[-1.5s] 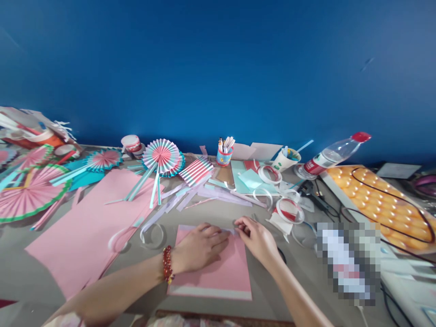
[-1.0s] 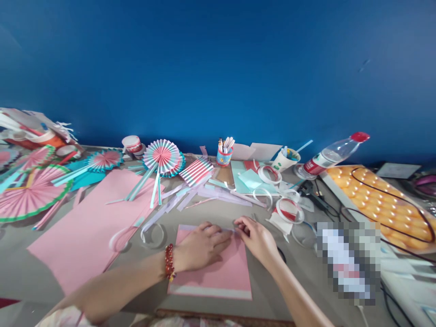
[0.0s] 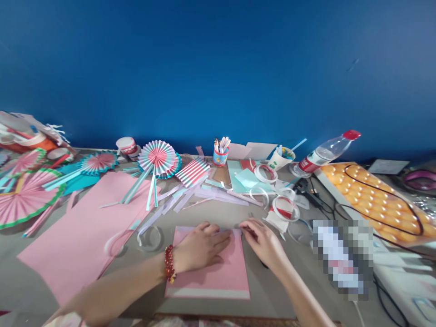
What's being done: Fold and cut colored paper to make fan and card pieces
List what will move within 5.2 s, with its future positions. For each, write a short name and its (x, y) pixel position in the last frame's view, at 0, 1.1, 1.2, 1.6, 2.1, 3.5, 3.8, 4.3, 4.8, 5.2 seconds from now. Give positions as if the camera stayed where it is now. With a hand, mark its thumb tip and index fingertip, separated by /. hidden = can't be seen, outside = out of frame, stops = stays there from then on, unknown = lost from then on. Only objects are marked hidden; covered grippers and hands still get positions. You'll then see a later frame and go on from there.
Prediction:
small pink paper sheet: (210, 264) (210, 263) (210, 263) (210, 263) (210, 263) (210, 271) (227, 219) (223, 209) (203, 199) (198, 200)
black-handled scissors: (264, 259) (264, 259) (265, 241) (268, 245) (264, 240) (264, 225) (280, 232) (261, 221) (258, 214) (239, 253)
left hand: (224, 263)/(232, 239) (206, 269)/(216, 241) (208, 269)/(218, 243) (229, 243)/(228, 229) (230, 242)/(234, 228) (233, 228)/(234, 228) (220, 234)/(228, 236) (238, 289)/(239, 281) (217, 227)/(220, 220) (216, 217)/(221, 218)
right hand: (248, 231)/(240, 230) (258, 241)/(250, 230) (265, 241)/(262, 235) (274, 258)/(276, 255) (267, 243)/(264, 235) (267, 239)/(264, 216) (274, 244)/(265, 222) (239, 227)/(251, 213) (245, 222)/(247, 208) (236, 273)/(225, 250)

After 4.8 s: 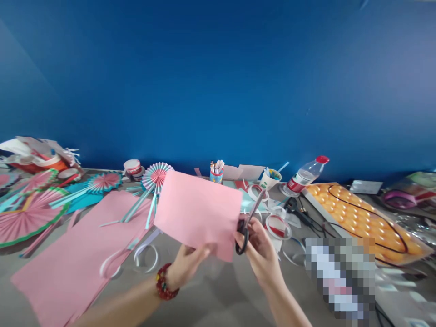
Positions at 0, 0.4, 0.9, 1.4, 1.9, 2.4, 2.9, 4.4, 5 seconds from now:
small pink paper sheet: (199, 213) (195, 215) (194, 220) (194, 220) (194, 220) (196, 220) (194, 219) (193, 266) (208, 262)
black-handled scissors: (246, 226) (232, 267) (231, 264) (231, 262) (231, 261) (231, 261) (231, 260) (258, 255) (260, 256)
left hand: (211, 241)/(215, 236) (211, 231)/(216, 234) (214, 233)/(221, 238) (213, 232)/(220, 236) (215, 231)/(221, 235) (214, 231)/(221, 238) (213, 231)/(219, 239) (188, 256)/(199, 252) (183, 283)/(191, 275)
right hand: (235, 234)/(238, 222) (229, 285)/(220, 266) (231, 278)/(218, 262) (231, 275)/(218, 260) (231, 275)/(218, 261) (229, 274)/(219, 262) (230, 272)/(218, 260) (262, 261)/(264, 253) (266, 263)/(265, 258)

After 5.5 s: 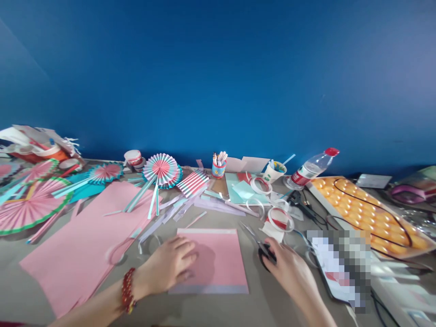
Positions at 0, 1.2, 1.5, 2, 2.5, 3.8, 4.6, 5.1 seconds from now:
small pink paper sheet: (209, 261) (212, 259) (213, 259) (216, 262) (218, 258) (219, 263) stops
white tape backing strip: (207, 231) (207, 231) (207, 231) (210, 231) (212, 232) (234, 244) (235, 241) (235, 239)
left hand: (194, 274)/(197, 258) (198, 265)/(201, 236) (176, 232)/(178, 217) (193, 236)/(192, 231) (194, 228)/(192, 233) (197, 238)/(200, 241) stops
right hand: (268, 254)/(265, 246) (214, 252)/(206, 231) (214, 257)/(208, 233) (211, 247)/(203, 227) (206, 232)/(202, 224) (204, 236)/(198, 237) stops

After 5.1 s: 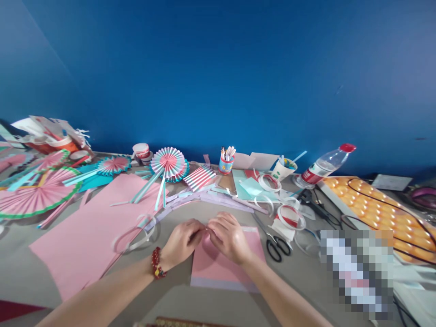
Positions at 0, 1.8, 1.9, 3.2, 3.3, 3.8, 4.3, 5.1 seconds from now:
small pink paper sheet: (226, 260) (219, 278) (219, 281) (225, 284) stops
lavender paper strip: hidden hidden hidden hidden hidden (165, 212) (173, 209) (212, 244)
white tape backing strip: (248, 229) (337, 194) (318, 184) hidden hidden hidden hidden hidden
left hand: (203, 231)/(205, 237) (184, 233)/(182, 244) (183, 237)/(184, 245) (171, 195)/(168, 196) (171, 196)/(169, 196) (170, 193)/(172, 197) (174, 201)/(172, 207) (185, 232)/(179, 235)
right hand: (211, 229)/(207, 231) (354, 186)/(350, 185) (331, 183)/(329, 183) (257, 220)/(252, 218) (257, 220)/(251, 218) (256, 220)/(252, 220) (253, 223)/(247, 219) (232, 251)/(226, 243)

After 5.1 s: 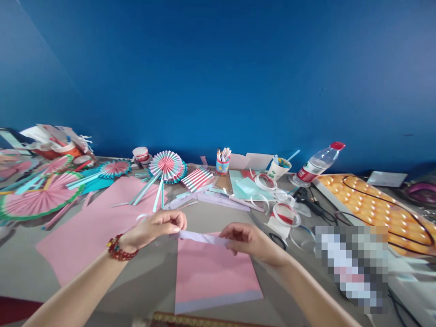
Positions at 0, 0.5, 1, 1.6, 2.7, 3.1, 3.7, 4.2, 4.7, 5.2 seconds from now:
lavender paper strip: (206, 239) (212, 240) (222, 233) (205, 241) (207, 264) (212, 261) (209, 246) stops
left hand: (180, 228)/(175, 232) (180, 242)/(184, 242) (184, 226)/(191, 228) (205, 216)/(203, 220) (182, 255)/(188, 254) (188, 255)/(192, 258) (183, 243)/(185, 246) (180, 248)/(185, 251) (180, 252)/(184, 252) (179, 251)/(184, 250)
right hand: (226, 246)/(221, 239) (239, 240)/(236, 234) (242, 217)/(241, 205) (207, 238)/(209, 220) (224, 256)/(224, 261) (238, 267)/(237, 275) (226, 243)/(231, 249) stops

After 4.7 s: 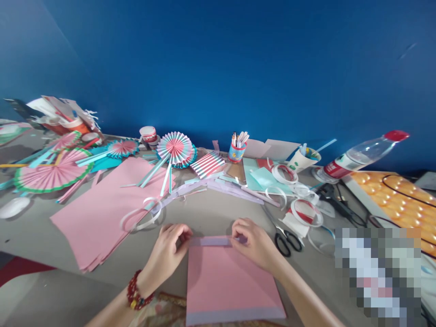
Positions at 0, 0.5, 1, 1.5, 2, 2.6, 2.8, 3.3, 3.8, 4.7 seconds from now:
lavender paper strip: (217, 241) (217, 240) (217, 240) (217, 240) (217, 240) (217, 240) (217, 240) (217, 239) (218, 239) (232, 238)
left hand: (187, 239)/(190, 239) (186, 238)/(191, 238) (186, 238)/(191, 237) (187, 238)/(191, 237) (186, 238)/(191, 238) (186, 239)/(192, 238) (186, 238)/(191, 238) (186, 238)/(192, 238) (201, 258)/(212, 245) (222, 266)/(229, 252)
right hand: (235, 238)/(237, 243) (234, 237)/(237, 242) (234, 237)/(237, 242) (234, 237)/(238, 243) (235, 237)/(237, 242) (234, 237)/(236, 241) (234, 236)/(236, 241) (235, 236)/(236, 241) (234, 236)/(236, 241) (255, 237)/(258, 241)

